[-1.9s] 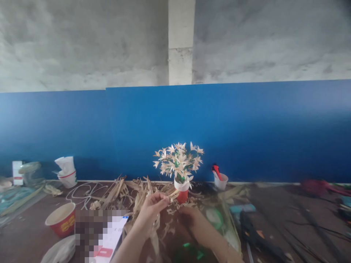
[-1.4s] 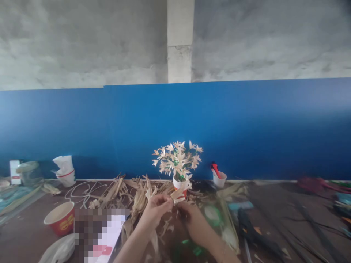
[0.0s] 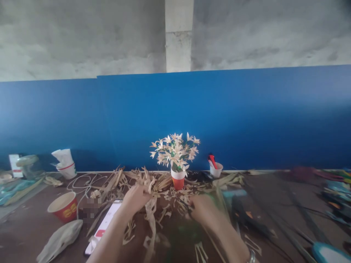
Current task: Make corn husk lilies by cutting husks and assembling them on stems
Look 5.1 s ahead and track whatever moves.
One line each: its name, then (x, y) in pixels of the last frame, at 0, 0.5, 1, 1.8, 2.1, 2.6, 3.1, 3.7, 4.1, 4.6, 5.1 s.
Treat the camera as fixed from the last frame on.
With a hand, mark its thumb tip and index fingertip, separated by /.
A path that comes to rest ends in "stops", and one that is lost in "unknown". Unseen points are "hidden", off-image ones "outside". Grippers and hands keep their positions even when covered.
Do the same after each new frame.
green ribbon spool: (207, 201) (207, 201) (207, 201) (207, 201) (207, 201) (203, 198) (203, 198) (192, 206) (200, 202) stops
thin wooden stick: hidden hidden hidden hidden hidden hidden hidden hidden (221, 200) (169, 196) (174, 205)
left hand: (149, 195)/(149, 197) (159, 225)/(166, 227) unknown
right hand: (193, 214)/(192, 211) (193, 216)/(187, 205) (199, 226)/(189, 208) (203, 217)/(196, 215) (198, 212)/(191, 201) (201, 214)/(196, 199) (197, 209)/(191, 186) (205, 212)/(196, 192) (208, 202)/(207, 200) (172, 200)/(169, 203) (175, 206)/(168, 203)

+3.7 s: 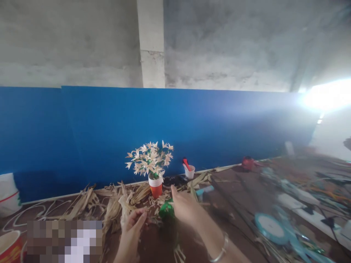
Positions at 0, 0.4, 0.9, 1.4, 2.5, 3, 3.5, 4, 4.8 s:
green ribbon spool: (169, 209) (177, 204) stops
thin wooden stick: hidden (192, 196) (146, 204) (152, 211) (150, 212) (152, 208) (159, 202) stops
left hand: (147, 211)/(146, 210) (147, 212)/(145, 209) (152, 215)/(150, 215) (148, 211)/(148, 214) (150, 211)/(148, 220) unknown
right hand: (179, 211)/(172, 194) (181, 201)/(181, 200) (149, 208)/(146, 211) (152, 212)/(145, 212) (151, 221)/(147, 209) (165, 216)/(153, 200) (169, 213)/(158, 200) (168, 215)/(157, 202) (161, 217)/(159, 205)

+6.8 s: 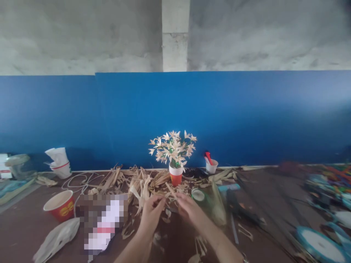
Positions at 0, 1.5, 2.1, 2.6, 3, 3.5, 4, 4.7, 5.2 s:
thin wooden stick: hidden (181, 183) (182, 192) (180, 200) (181, 201) (179, 205) (173, 204) (177, 198) (180, 196)

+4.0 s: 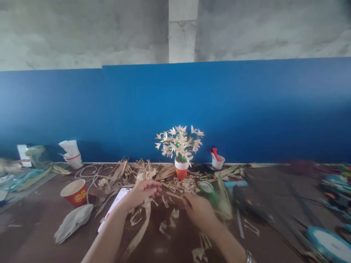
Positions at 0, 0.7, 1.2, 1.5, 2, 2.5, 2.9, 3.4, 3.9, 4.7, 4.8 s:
thin wooden stick: (178, 197) (182, 192) (186, 190) (189, 189) (194, 188) (193, 190) (191, 189) (194, 190) (191, 191) (209, 195) (208, 196)
bundle of dried corn husks: (146, 176) (146, 176) (146, 176) (146, 176) (146, 176) (146, 176) (147, 182) (152, 178) (153, 173) (151, 178) (148, 180)
left hand: (158, 190)/(161, 186) (165, 236)/(173, 226) (167, 225)/(172, 218) (165, 203)/(171, 204) (166, 186)/(174, 176) (157, 171)/(162, 170) (136, 193)/(145, 183) (152, 184)/(154, 175) (152, 165)/(149, 166) (151, 181)/(146, 186) (144, 185)/(145, 180)
right hand: (187, 201)/(183, 200) (190, 196)/(188, 198) (192, 194)/(191, 199) (195, 192)/(194, 197) (202, 195)/(198, 195) (200, 194)/(197, 196) (199, 194)/(196, 194) (199, 194)/(196, 194) (194, 194)/(196, 198) (201, 192)/(202, 194) (198, 191)/(200, 194)

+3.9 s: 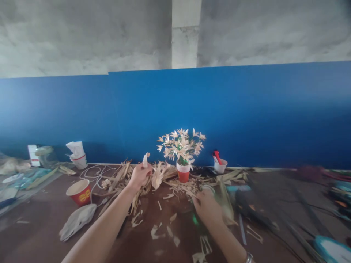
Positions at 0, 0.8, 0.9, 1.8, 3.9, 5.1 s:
thin wooden stick: (192, 194) (210, 199) (210, 200) (202, 200) (187, 203) hidden
bundle of dried corn husks: (155, 175) (152, 180) (150, 182) (148, 179) stops
left hand: (153, 167)/(151, 168) (152, 183)/(148, 188) (145, 187)/(146, 182) (169, 214)/(176, 211) (212, 238)/(209, 234) (191, 195)/(191, 192)
right hand: (196, 197)/(197, 201) (203, 195)/(204, 197) (200, 195)/(201, 197) (213, 206)/(206, 201) (216, 193)/(213, 192) unknown

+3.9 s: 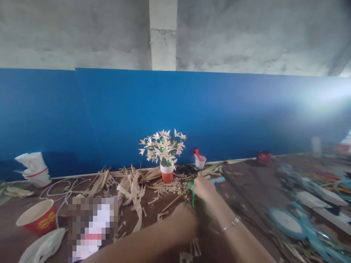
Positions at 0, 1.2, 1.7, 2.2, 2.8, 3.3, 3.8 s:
black-handled scissors: hidden hidden (168, 199) (166, 201) (164, 203) (146, 187) (144, 189)
bundle of dried corn husks: (132, 190) (132, 190) (132, 190) (132, 190) (128, 185) (127, 185) (125, 185)
left hand: (196, 231)/(193, 228) (175, 195)/(175, 192) (166, 198)/(170, 191) (151, 190)/(155, 189) (129, 205)/(123, 211) (130, 182)/(130, 183) (131, 168)/(131, 171)

